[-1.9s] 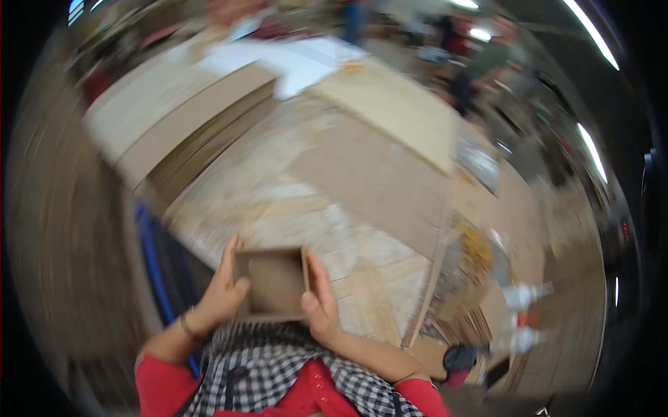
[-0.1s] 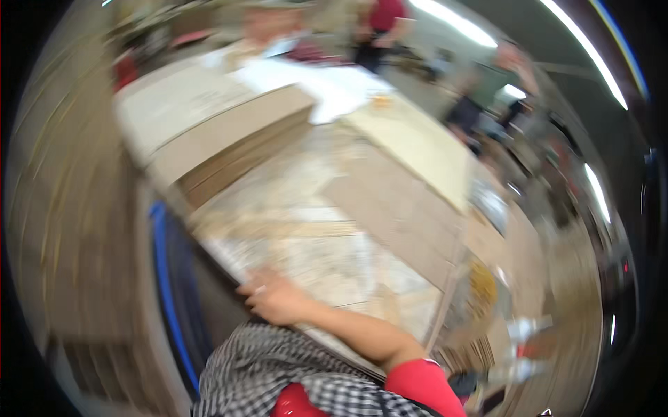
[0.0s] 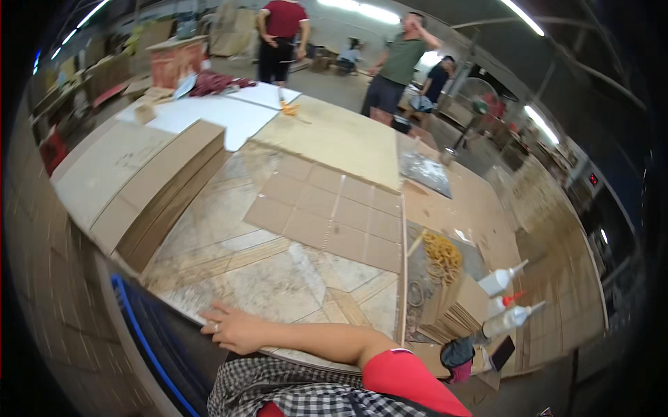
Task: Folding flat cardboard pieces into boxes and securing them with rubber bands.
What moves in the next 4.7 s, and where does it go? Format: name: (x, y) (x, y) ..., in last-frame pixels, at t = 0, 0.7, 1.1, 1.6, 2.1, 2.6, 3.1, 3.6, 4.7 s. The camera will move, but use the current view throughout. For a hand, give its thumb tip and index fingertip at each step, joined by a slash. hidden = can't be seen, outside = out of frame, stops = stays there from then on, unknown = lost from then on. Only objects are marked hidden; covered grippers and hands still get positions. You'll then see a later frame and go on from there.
scored cardboard strip (box walls): (322, 234) (322, 234) (322, 234) (324, 243) (330, 234) (306, 260) (286, 344) (283, 346) (289, 344)
square cardboard base piece: (470, 299) (470, 299) (470, 299) (475, 303) (530, 297) (420, 257) (327, 280) (258, 315) (260, 306)
left hand: (147, 379)/(144, 375) (166, 387)/(160, 383) (229, 289)/(235, 276) (265, 230)/(270, 213) (266, 207)/(268, 214) (242, 234)/(248, 232) (203, 331)/(210, 325) (216, 332)/(223, 325) (249, 340)/(237, 309)
right hand: (226, 346)/(222, 342) (231, 337)/(226, 333) (390, 320)/(388, 307) (464, 330)/(485, 288) (532, 323)/(532, 281) (448, 267)/(444, 248) (332, 288)/(332, 283) (279, 326)/(278, 323) (273, 309)/(278, 304)

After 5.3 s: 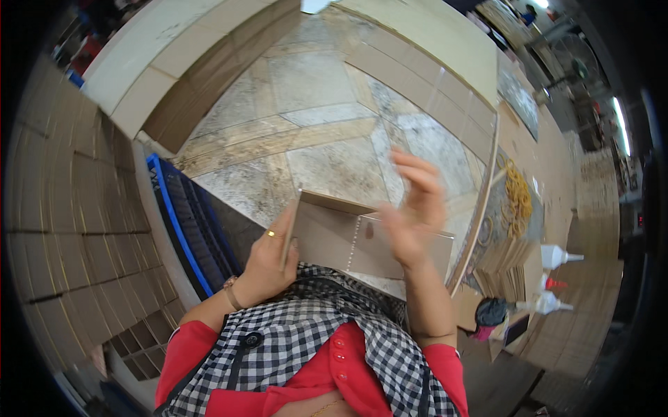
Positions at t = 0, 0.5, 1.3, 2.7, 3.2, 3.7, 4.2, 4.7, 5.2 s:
scored cardboard strip (box walls): (350, 242) (369, 268) (417, 240) (411, 234) (412, 235) (412, 235) (412, 235) (402, 252) (395, 240)
square cardboard base piece: (336, 203) (330, 213) (407, 206) hidden hidden hidden hidden hidden (383, 238)
yellow rubber band: hidden hidden hidden (510, 210) (423, 170) (385, 197) (415, 201) (404, 224) (405, 204)
left hand: (290, 245)/(290, 204) (285, 243)/(290, 211) (359, 234)/(373, 196) (360, 268)/(376, 219) (370, 212)/(375, 170) (359, 183)/(356, 185) (364, 174)/(366, 175) (372, 201)/(380, 189) (362, 189)/(383, 175)
right hand: (380, 204)/(395, 179) (400, 310)/(397, 304) (414, 274)/(457, 243) (499, 206)/(500, 207) (437, 179)/(438, 171) (414, 208)/(421, 198) (464, 221)/(467, 218) (438, 222)/(429, 202) (439, 221)/(434, 207)

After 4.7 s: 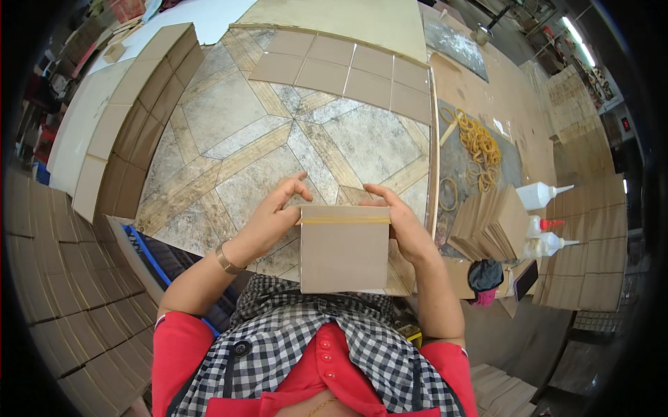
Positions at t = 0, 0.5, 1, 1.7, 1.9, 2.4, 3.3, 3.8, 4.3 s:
scored cardboard strip (box walls): (344, 250) (335, 241) (332, 248) (332, 215) (332, 215) (344, 208) (326, 221) stops
square cardboard base piece: hidden (335, 240) (332, 248) (330, 218) stops
yellow rubber band: (344, 220) (338, 200) hidden hidden hidden hidden hidden hidden hidden
yellow rubber band: hidden hidden hidden hidden hidden (483, 145) (302, 227) (315, 222) (308, 219)
left hand: (303, 208)/(308, 193) (289, 200)/(303, 180) (292, 265)/(290, 202) (309, 252)/(319, 232) (307, 258)/(313, 249) (323, 266)/(323, 237) (287, 236)/(284, 227) (299, 226)/(290, 225) (283, 214)/(281, 204)
right hand: (380, 208)/(370, 188) (385, 205)/(374, 192) (363, 284)/(372, 271) (454, 165)/(459, 161) (462, 166)/(463, 167) (475, 148)/(485, 141) (316, 231)/(316, 185) (323, 234)/(336, 197) (327, 229)/(331, 222)

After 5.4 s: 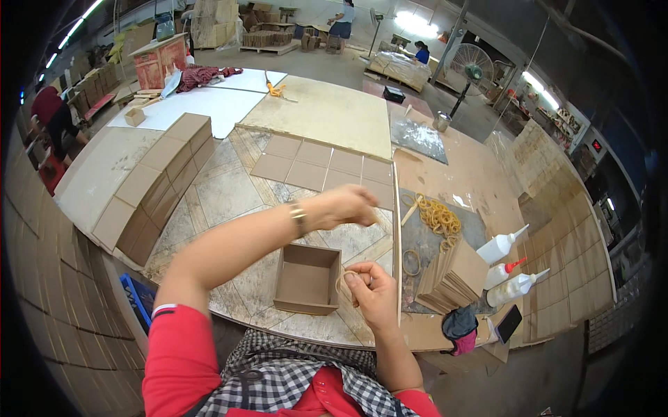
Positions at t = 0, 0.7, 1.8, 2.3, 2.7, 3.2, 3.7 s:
scored cardboard strip (box walls): (308, 278) (308, 278) (316, 285) (316, 286) (303, 292) (237, 303) outside
square cardboard base piece: (306, 284) (306, 284) (311, 292) (310, 292) (298, 298) (246, 310) hidden
yellow rubber band: (343, 284) (313, 293) (313, 252) hidden hidden hidden hidden
left hand: (369, 219)/(378, 207) (281, 289)/(281, 282) (277, 251)/(285, 247) (278, 270)/(284, 250) (275, 267)/(275, 251) (256, 351)/(255, 345) outside
right hand: (348, 275)/(348, 271) (344, 291)/(347, 284) (353, 256)/(342, 251) (354, 270)/(341, 254) (338, 293)/(337, 272) (273, 286)/(266, 268) (216, 322)/(208, 311)

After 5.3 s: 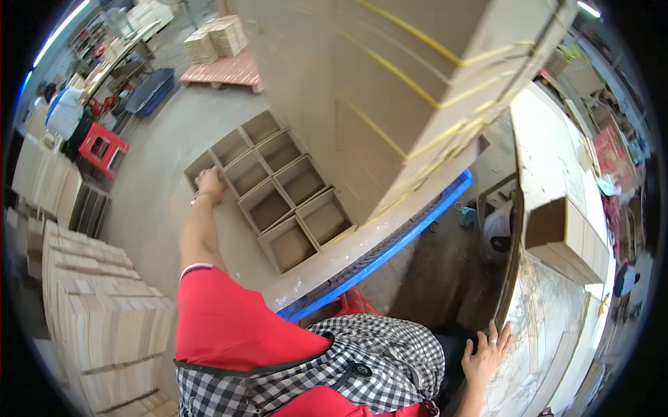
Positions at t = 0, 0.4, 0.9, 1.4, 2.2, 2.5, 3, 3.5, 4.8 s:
scored cardboard strip (box walls): (553, 375) (553, 375) (553, 375) (553, 375) (544, 389) (540, 384) (508, 365) (465, 373) (475, 378)
left hand: (217, 181)/(216, 174) (338, 235)/(351, 226) (564, 240)/(583, 207) (550, 333)/(565, 332) (572, 333)/(563, 337) (566, 322)/(563, 327) (536, 276)/(534, 282) (481, 288)/(478, 290) (480, 312)/(477, 311)
right hand: (472, 344)/(481, 336) (470, 361)/(478, 353) outside unknown

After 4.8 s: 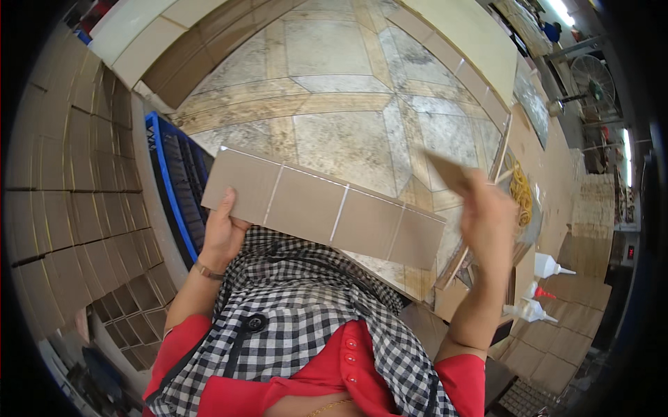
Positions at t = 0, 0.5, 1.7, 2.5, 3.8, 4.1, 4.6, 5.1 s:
scored cardboard strip (box walls): (324, 208) (302, 208) (313, 211) (360, 255) (410, 216) (412, 218) stops
square cardboard base piece: (447, 171) (302, 179) (305, 167) (320, 193) hidden hidden hidden hidden
yellow rubber band: hidden hidden hidden hidden hidden hidden (509, 220) (512, 180)
left hand: (227, 189)/(239, 178) (234, 190)/(245, 175) (282, 212)/(275, 170) (277, 222)/(281, 184) (356, 254)/(377, 202) (357, 242)/(376, 204) (358, 249)/(378, 211) (372, 221)/(384, 206)
right hand: (470, 194)/(469, 177) (328, 207)/(318, 188) (330, 179)/(327, 170) (387, 298)/(378, 297) (437, 248)/(453, 221) (490, 213)/(493, 210) (496, 214)/(510, 217) (516, 184)/(518, 162)

